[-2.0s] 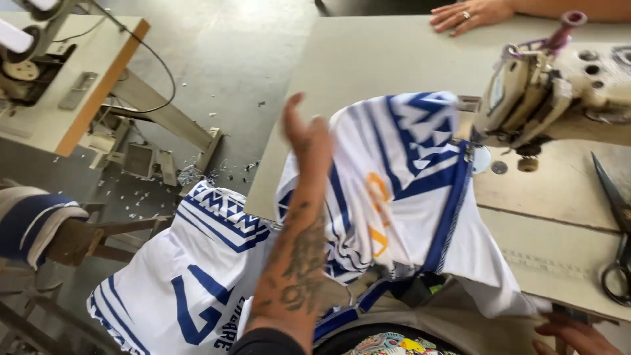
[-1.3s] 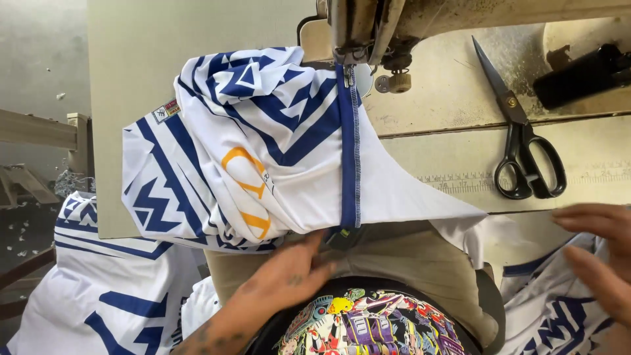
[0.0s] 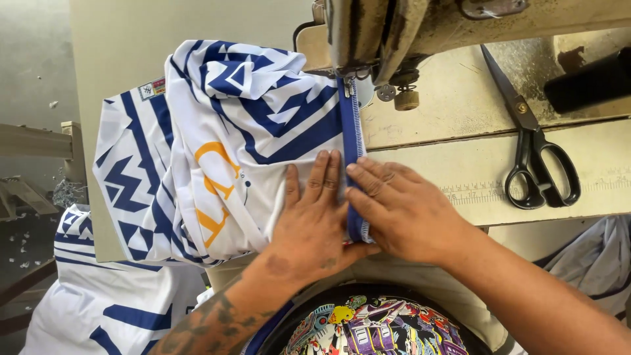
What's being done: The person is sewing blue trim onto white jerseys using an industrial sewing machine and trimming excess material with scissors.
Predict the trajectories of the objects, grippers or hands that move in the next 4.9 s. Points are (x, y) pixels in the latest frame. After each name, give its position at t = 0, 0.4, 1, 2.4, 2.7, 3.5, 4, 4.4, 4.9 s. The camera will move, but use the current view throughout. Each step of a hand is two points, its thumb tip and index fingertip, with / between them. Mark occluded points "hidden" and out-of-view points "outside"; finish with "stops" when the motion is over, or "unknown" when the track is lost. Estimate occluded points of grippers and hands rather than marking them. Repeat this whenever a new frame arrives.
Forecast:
white jersey with blue patterns and orange lettering: (242, 163) (241, 160) (235, 154) (236, 152) (231, 156) (228, 142) (218, 137) (219, 126) (227, 107)
blue trim strip: (355, 168) (351, 165) (352, 164) (328, 187) (330, 178) (379, 196) (352, 165) (353, 162) (349, 186)
left hand: (380, 248)/(360, 168) (365, 259)/(356, 181) (340, 168)/(336, 136) (286, 268)/(271, 237) (325, 266)/(315, 264) (394, 228)/(373, 168) (356, 239)/(358, 179) (332, 200)/(336, 187) (345, 144)/(346, 84)
right hand: (366, 220)/(351, 191) (359, 233)/(347, 203) (354, 245)/(346, 201) (383, 211)/(371, 196) (387, 204)/(376, 189) (377, 211)/(359, 165) (358, 232)/(344, 195) (355, 243)/(348, 201) (337, 210)/(349, 178)

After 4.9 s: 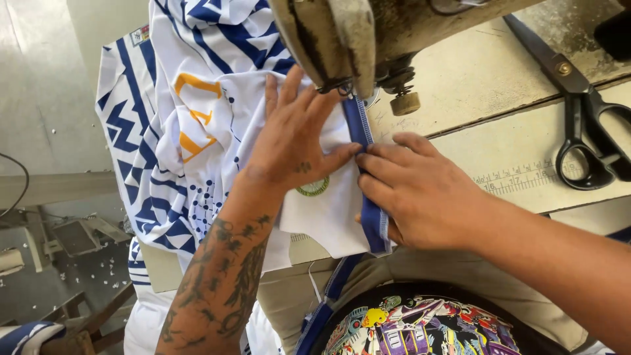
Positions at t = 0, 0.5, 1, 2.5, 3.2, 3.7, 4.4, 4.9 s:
white jersey with blue patterns and orange lettering: (227, 138) (220, 141) (229, 152) (226, 131) (232, 142) (228, 141) (219, 142) (217, 125)
blue trim strip: (370, 187) (368, 189) (384, 191) (371, 197) (429, 196) (370, 163) (366, 160) (364, 192)
left hand: (358, 144)/(345, 82) (339, 126)/(327, 88) (398, 244)/(385, 183) (356, 137)/(340, 74) (399, 219)/(380, 166) (385, 237)/(372, 179) (342, 179)/(344, 156) (350, 131)/(341, 60)
right hand: (359, 217)/(367, 181) (362, 211)/(349, 163) (401, 244)/(370, 195) (380, 199)/(359, 169) (406, 197)/(380, 154) (391, 234)/(363, 200) (389, 232)/(365, 203) (371, 189)/(349, 160)

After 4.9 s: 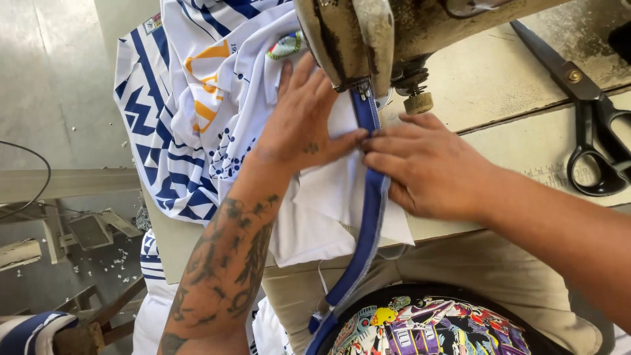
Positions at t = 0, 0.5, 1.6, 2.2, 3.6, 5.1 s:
white jersey with blue patterns and orange lettering: (237, 123) (252, 140) (248, 144) (245, 130) (239, 133) (223, 104)
blue trim strip: (375, 192) (378, 211) (379, 163) (380, 161) (419, 173) (372, 180)
left hand: (363, 132)/(356, 64) (404, 333)/(422, 306) (404, 258)/(389, 189) (363, 219)/(370, 185) (406, 208)/(385, 147) (339, 69)/(332, 11)
right hand: (383, 189)/(361, 160) (375, 146)/(349, 134) (383, 266)/(372, 201) (390, 254)/(376, 206) (412, 152)/(386, 125) (385, 171)/(360, 145)

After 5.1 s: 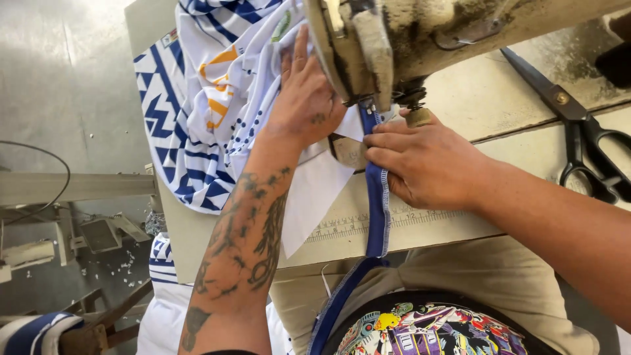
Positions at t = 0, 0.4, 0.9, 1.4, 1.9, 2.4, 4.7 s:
white jersey with blue patterns and orange lettering: (242, 113) (243, 125) (245, 128) (250, 122) (241, 115) (238, 130) (201, 106)
blue trim strip: (377, 187) (394, 186) (389, 186) (387, 184) (382, 182) (368, 178) (284, 149)
black-handled scissors: (572, 116) (572, 116) (572, 116) (572, 116) (572, 116) (563, 125) (560, 124)
left hand: (348, 84)/(343, 33) (351, 152)/(355, 135) (381, 185)/(380, 138) (370, 195)/(370, 175) (362, 120)/(353, 83) (358, 183)/(354, 165) (296, 144)/(244, 99)
right hand: (389, 179)/(366, 154) (411, 169)/(380, 149) (402, 181)/(374, 159) (393, 185)/(374, 161) (383, 190)/(373, 163) (565, 181)/(554, 160) unknown

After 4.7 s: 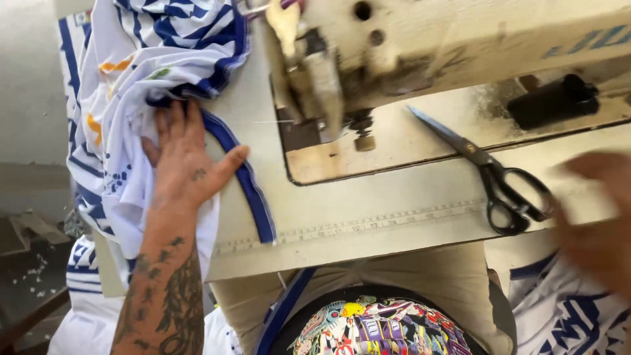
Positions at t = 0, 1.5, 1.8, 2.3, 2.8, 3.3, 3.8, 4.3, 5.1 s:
white jersey with blue patterns and orange lettering: (143, 108) (112, 174) (156, 264) (231, 266) (233, 256) (234, 248) (205, 247) (214, 256) (247, 239)
blue trim strip: (237, 158) (183, 163) (212, 226) (379, 234) (376, 237) (337, 178) (326, 208) (292, 194) (365, 230)
left hand: (249, 154)/(194, 102) (151, 111)/(112, 82) (177, 192)/(149, 160) (358, 258)/(354, 217) (351, 264)/(345, 223) (152, 218)/(132, 212) (242, 149)/(239, 143) (262, 136)/(245, 149) (290, 107)/(271, 92)

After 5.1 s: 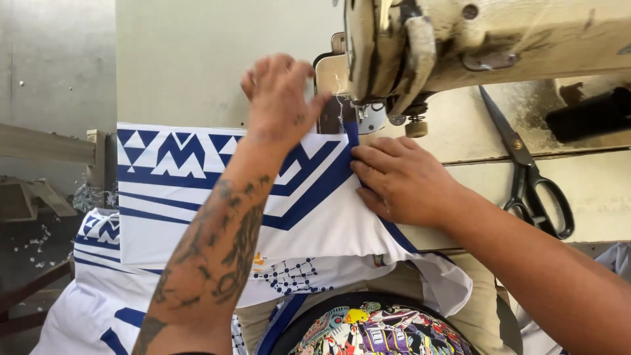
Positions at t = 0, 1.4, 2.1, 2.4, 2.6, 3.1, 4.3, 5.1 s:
white jersey with blue patterns and orange lettering: (281, 217) (281, 204) (271, 205) (282, 213) (294, 215) (275, 192) (267, 171) (270, 171)
blue trim strip: (389, 227) (393, 198) (386, 174) (385, 165) (383, 161) (384, 161) (383, 142) (386, 171)
left hand: (325, 102)/(309, 86) (372, 195)/(366, 143) (332, 205)/(323, 161) (204, 208)/(176, 197) (244, 149)/(247, 149) (364, 171)/(381, 142) (350, 141)/(355, 104) (371, 191)/(376, 161)
right hand: (356, 189)/(352, 165) (371, 170)/(369, 129) (387, 190)/(378, 157) (399, 213)/(389, 184) (399, 212)/(389, 183) (408, 227)/(391, 197) (396, 199)/(382, 174) (414, 225)/(394, 204)

